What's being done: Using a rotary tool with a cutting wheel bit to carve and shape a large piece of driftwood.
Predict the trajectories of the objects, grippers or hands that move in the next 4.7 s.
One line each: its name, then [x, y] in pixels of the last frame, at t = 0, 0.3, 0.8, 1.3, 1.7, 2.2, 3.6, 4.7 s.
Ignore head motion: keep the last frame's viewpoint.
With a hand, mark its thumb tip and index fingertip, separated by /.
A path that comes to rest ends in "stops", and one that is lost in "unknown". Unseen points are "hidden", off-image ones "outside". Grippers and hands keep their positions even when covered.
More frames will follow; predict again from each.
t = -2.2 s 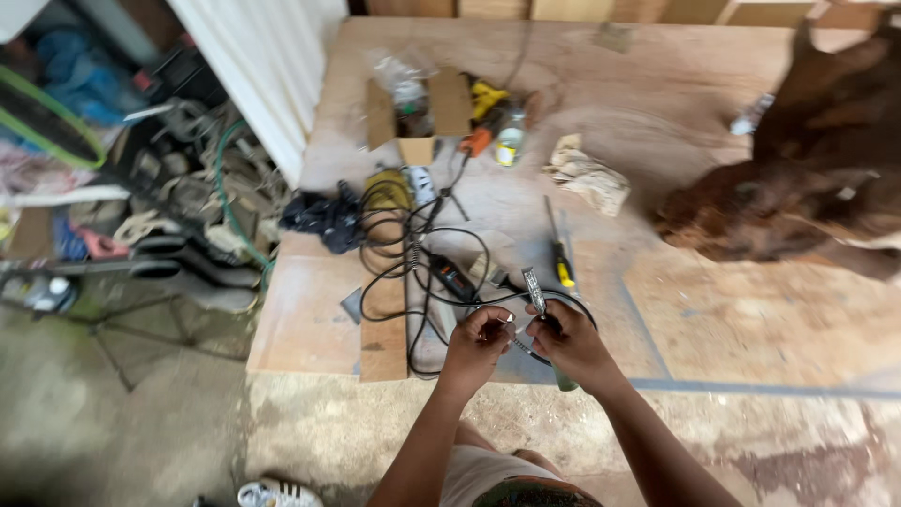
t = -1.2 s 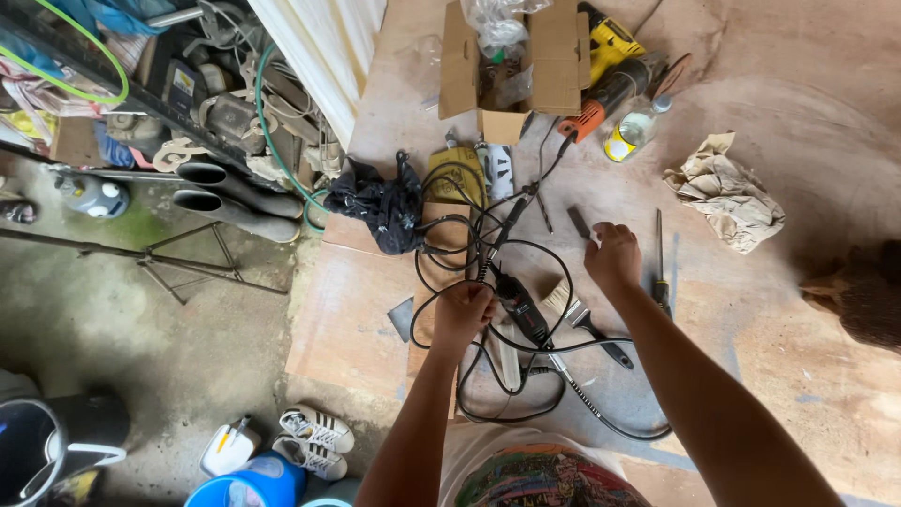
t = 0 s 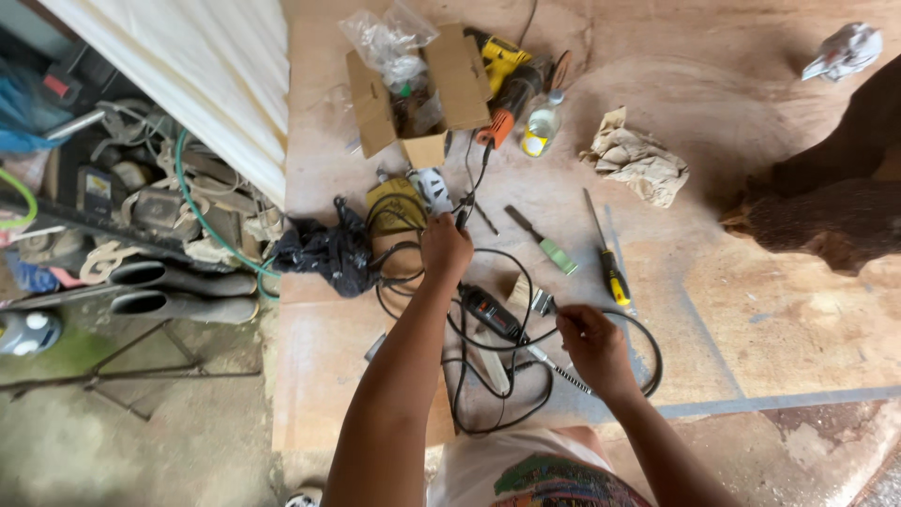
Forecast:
black rotary tool with flexible shaft and cutting wheel: [462, 218] [462, 219] [490, 267] [504, 330] [528, 337] [533, 337] [534, 347] [527, 341]
small metal wrench: hidden hidden [559, 261] [543, 337] [563, 347] [567, 352] [573, 367] [562, 353]
left hand: [460, 226]/[450, 223] [462, 234]/[453, 219] [501, 263]/[496, 247] [532, 315]/[519, 330] [554, 331]/[531, 333] [558, 332]/[535, 335] [542, 357]/[540, 350] [534, 347]/[526, 344]
right hand: [561, 322]/[558, 314] [565, 327]/[558, 325] [579, 268]/[568, 261] [566, 335]/[547, 333] [590, 361]/[572, 350] [587, 369]/[572, 352] [594, 363]/[604, 382] [581, 353]/[571, 368]

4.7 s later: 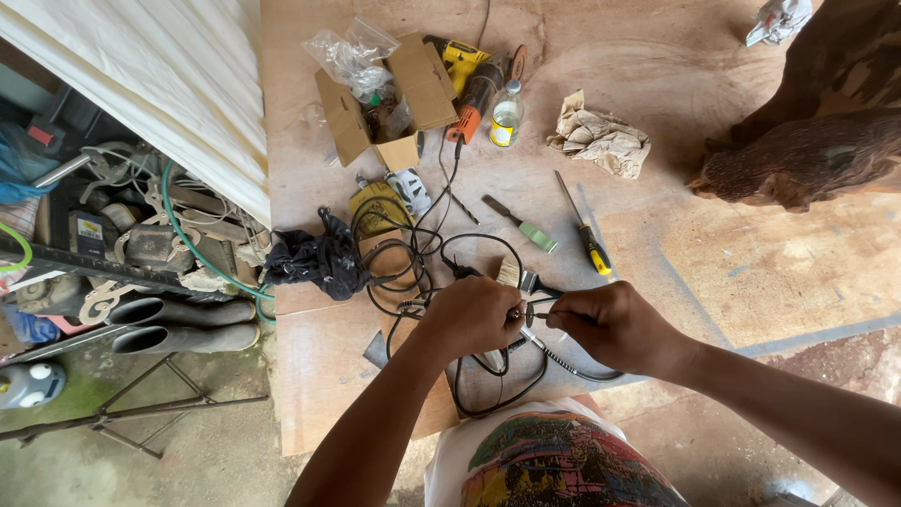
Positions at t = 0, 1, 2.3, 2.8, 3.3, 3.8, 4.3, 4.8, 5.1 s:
black rotary tool with flexible shaft and cutting wheel: [512, 314] [506, 297] [483, 314] [482, 325] [482, 323] [491, 320] [508, 316] [521, 325] [523, 329]
small metal wrench: [543, 315] [542, 301] [512, 313] [507, 329] [509, 332] [516, 326] [529, 320] [536, 323] [539, 324]
left hand: [518, 315]/[510, 314] [513, 293]/[499, 300] [522, 305]/[495, 329] [514, 319]/[493, 336] [519, 316]/[493, 335] [523, 311]/[498, 328] [516, 319]/[525, 300] [527, 327]/[524, 326] [527, 329]/[522, 326]
right hand: [561, 313]/[553, 329] [554, 304]/[545, 324] [528, 314]/[510, 299] [531, 344]/[513, 314] [522, 347]/[507, 314] [527, 339]/[517, 313] [549, 317]/[558, 328] [564, 327]/[587, 353] [562, 332]/[584, 356]

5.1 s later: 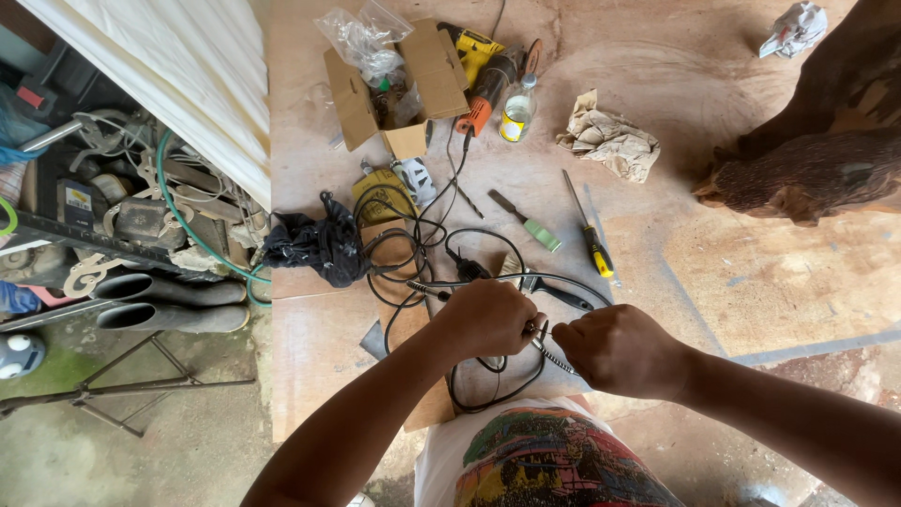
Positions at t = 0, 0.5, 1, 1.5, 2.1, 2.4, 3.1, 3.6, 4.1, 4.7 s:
black rotary tool with flexible shaft and cutting wheel: [528, 328] [529, 322] [530, 322] [528, 323] [532, 319] [532, 317] [517, 306] [516, 302] [513, 294] [530, 271]
small metal wrench: [547, 325] [552, 327] [555, 326] hidden hidden hidden [551, 312] [547, 300] [552, 290] [587, 286]
left hand: [532, 328]/[527, 325] [532, 320]/[524, 320] [534, 320]/[527, 319] [532, 318]/[526, 315] [536, 314]/[528, 313] [536, 309]/[529, 308] [525, 306]/[517, 304] [523, 303]/[520, 298] [523, 298]/[524, 272] [540, 275]/[537, 248]
right hand: [569, 334]/[589, 359] [563, 329]/[578, 353] [566, 317]/[577, 340] [560, 326]/[574, 351] [564, 319]/[566, 345] [562, 314]/[563, 341] [561, 325]/[555, 320] [560, 299]/[545, 307] [570, 292]/[549, 285] [605, 299]/[593, 299]

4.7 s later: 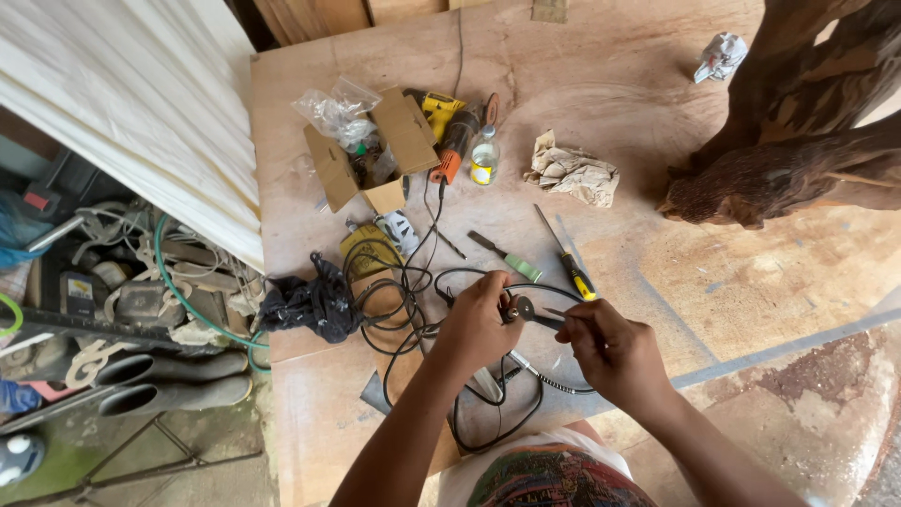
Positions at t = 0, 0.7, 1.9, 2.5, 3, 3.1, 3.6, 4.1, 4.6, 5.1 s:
black rotary tool with flexible shaft and cutting wheel: [505, 306] [557, 354] [560, 380] [560, 379] [559, 390] [559, 391] [561, 390] [556, 394] [561, 402] [560, 402]
small metal wrench: [555, 313] [615, 361] [600, 403] [599, 401] [596, 412] [596, 413] [598, 414] [591, 418] hidden hidden
left hand: [515, 308]/[509, 283] [575, 340]/[558, 346] [575, 377]/[553, 374] [567, 373]/[555, 379] [563, 382]/[544, 387] [560, 383]/[543, 389] [562, 384]/[547, 388] [559, 392]/[536, 398] [565, 397]/[540, 400] [567, 395]/[541, 399]
right hand: [573, 323]/[561, 324] [632, 376]/[620, 363] [613, 421]/[605, 406] [620, 419]/[599, 408] [623, 427]/[600, 411] [623, 428]/[600, 412] [623, 428]/[599, 411] [598, 436]/[589, 424] stops

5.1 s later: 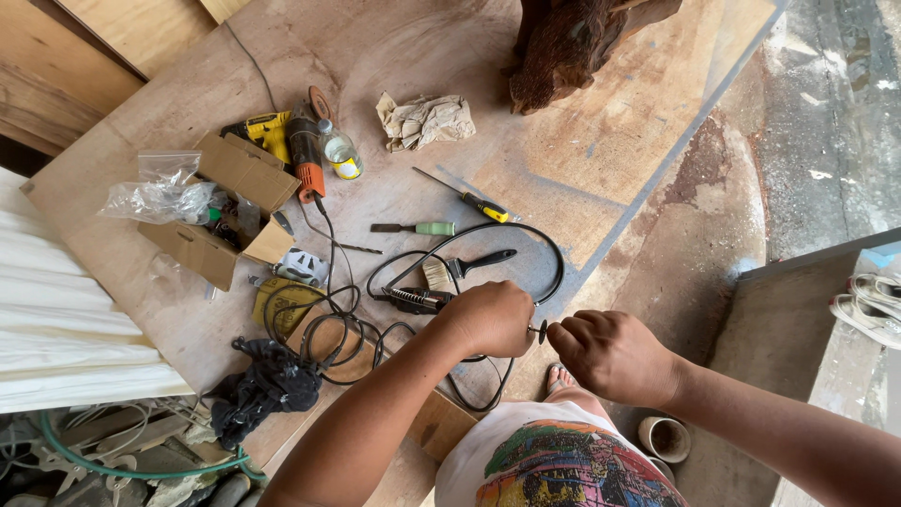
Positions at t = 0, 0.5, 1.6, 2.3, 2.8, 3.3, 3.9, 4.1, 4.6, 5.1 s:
black rotary tool with flexible shaft and cutting wheel: [522, 328] [521, 323] [523, 313] [501, 304] [463, 308] [384, 307] [396, 274] [414, 273] [437, 251] [466, 224]
small metal wrench: hidden hidden hidden [548, 301] [498, 314] [434, 249] [387, 201] stops
thin metal locking pin: hidden hidden hidden hidden hidden hidden hidden [396, 266] [410, 249] [344, 239]
left hand: [524, 318]/[506, 336] [521, 315]/[505, 333] [517, 310]/[506, 324] [513, 291]/[500, 303] [475, 289]/[463, 290] [407, 288]/[383, 297] [391, 278]/[366, 276] [369, 250]/[388, 255] [404, 243]/[409, 244] [353, 236]/[357, 235]
right hand: [565, 334]/[551, 328] [558, 328]/[558, 340] [552, 321]/[557, 333] [556, 303]/[540, 302] [506, 299]/[497, 296] [418, 238]/[418, 236] [409, 316]/[412, 298] [421, 304]/[408, 295] [432, 280]/[433, 281] [445, 252]/[443, 237]

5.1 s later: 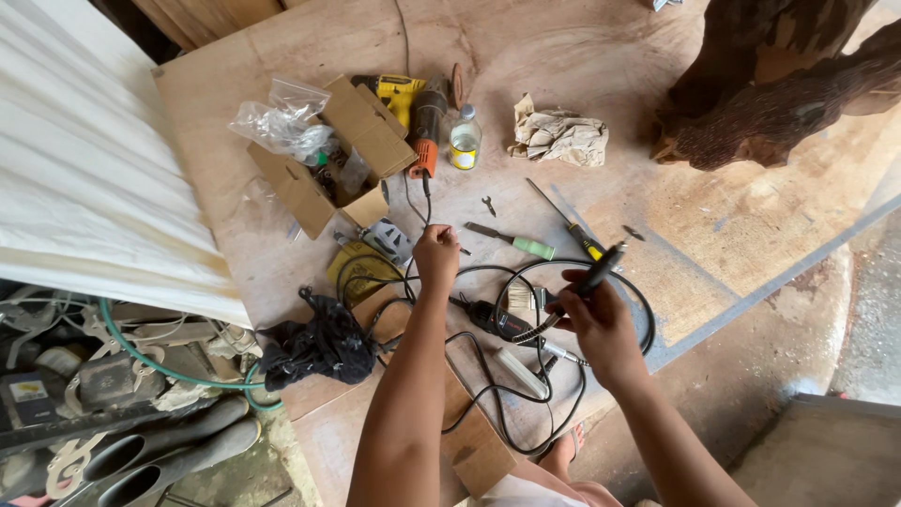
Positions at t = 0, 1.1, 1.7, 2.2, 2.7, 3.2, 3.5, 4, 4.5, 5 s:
black rotary tool with flexible shaft and cutting wheel: [595, 275] outside outside outside outside outside outside outside outside outside
left hand: [450, 232]/[453, 232] [589, 368]/[586, 358] [662, 427]/[661, 408] [707, 452]/[694, 433] [807, 298]/[792, 290] outside/[899, 122] outside/[872, 68] outside/[851, 60] outside/[849, 65] outside
right hand: [564, 295]/[562, 278] outside outside outside outside outside outside outside outside outside

